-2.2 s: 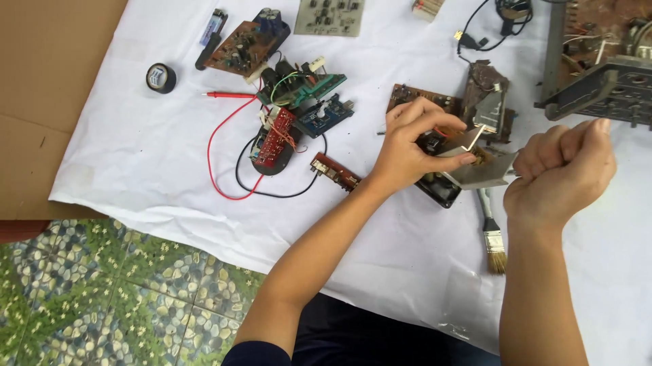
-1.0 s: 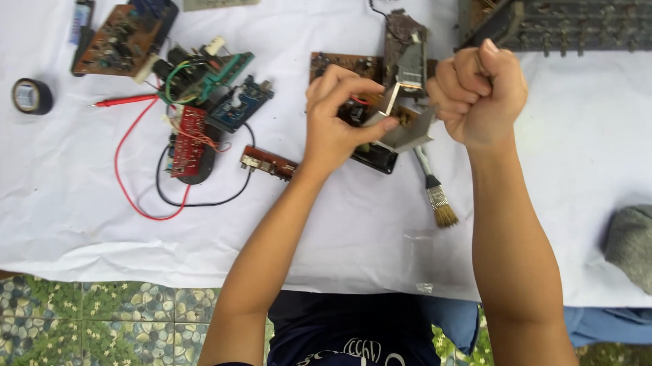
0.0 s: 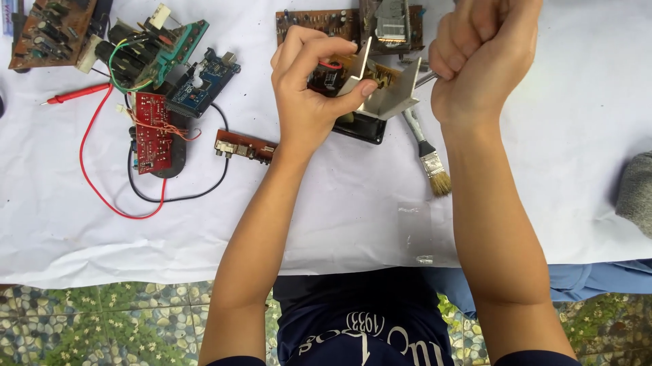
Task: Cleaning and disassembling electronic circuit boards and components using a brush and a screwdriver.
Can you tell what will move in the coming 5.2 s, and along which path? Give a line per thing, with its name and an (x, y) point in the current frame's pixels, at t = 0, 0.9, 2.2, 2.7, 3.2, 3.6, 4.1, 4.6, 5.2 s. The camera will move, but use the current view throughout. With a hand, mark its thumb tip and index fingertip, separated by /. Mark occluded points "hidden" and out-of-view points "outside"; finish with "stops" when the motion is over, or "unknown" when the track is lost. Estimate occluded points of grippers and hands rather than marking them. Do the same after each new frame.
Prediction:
clear-handled screwdriver: (432, 75) (425, 88) (428, 88) (429, 82) (428, 84) (448, 70) (428, 88) (448, 71) (432, 78)
right hand: outside/(491, 42) (508, 6)/(489, 69) (496, 11)/(498, 57) (490, 8)/(495, 49) (486, 11)/(493, 50) (474, 19)/(481, 45) (507, 11)/(495, 57) outside/(503, 30) outside/(482, 43)

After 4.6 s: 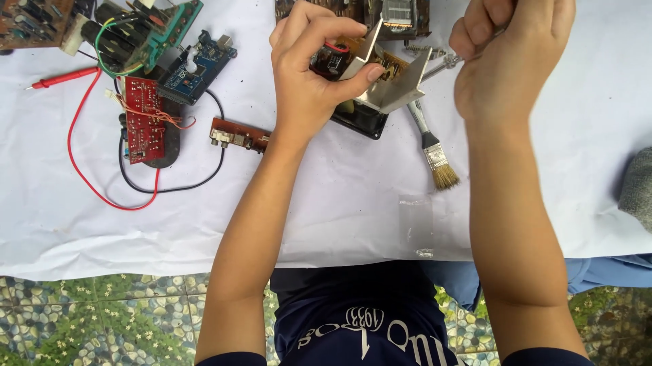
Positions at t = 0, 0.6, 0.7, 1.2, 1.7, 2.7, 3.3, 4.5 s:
clear-handled screwdriver: (458, 56) (442, 63) (437, 72) (451, 60) (462, 53) (458, 66) (434, 78) (496, 32)
right hand: outside/(520, 12) outside/(498, 26) outside/(501, 35) outside/(499, 30) outside/(511, 27) outside/(523, 46) outside/(506, 54) (473, 51)/(498, 48)

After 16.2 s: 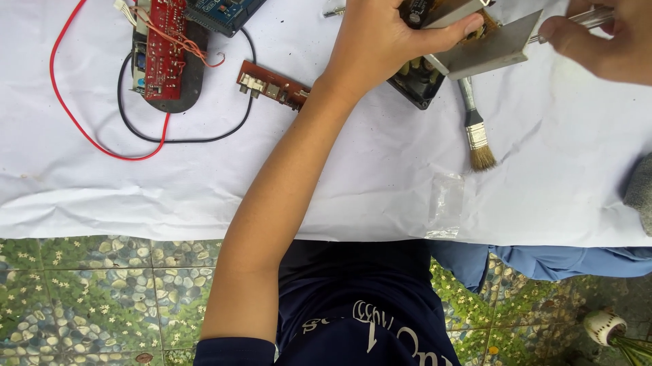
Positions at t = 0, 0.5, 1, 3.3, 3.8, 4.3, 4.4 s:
clear-handled screwdriver: (583, 22) (577, 17) (562, 38) hidden (562, 20) (592, 24) (601, 28)
right hand: (540, 27)/(572, 37) (540, 39)/(550, 30) (555, 34)/(568, 23) unknown

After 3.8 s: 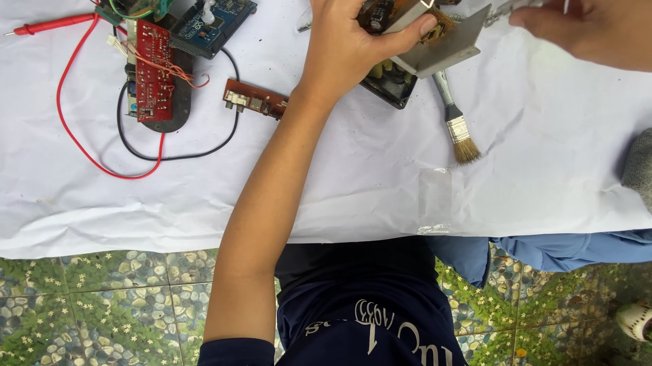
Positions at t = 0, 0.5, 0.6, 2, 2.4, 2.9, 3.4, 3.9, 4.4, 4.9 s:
circuit board module with metal heatsink and black panel: (424, 40) (425, 37) (425, 32) (426, 11) (407, 2) (404, 18) (414, 23) stops
clear-handled screwdriver: (511, 9) (548, 11) (551, 15) (569, 0) (552, 33) stops
left hand: (429, 18)/(394, 9) (430, 7)/outside (429, 8)/outside outside outside outside (434, 8)/outside (434, 12)/outside (435, 10)/outside (432, 16)/outside
right hand: (518, 22)/(514, 8) outside/(576, 14) outside/(562, 8) outside (459, 28)/(468, 17) (431, 40)/(442, 29) (446, 32)/(456, 20) (451, 38)/(455, 20) (441, 34)/(457, 29) (442, 33)/(459, 31)

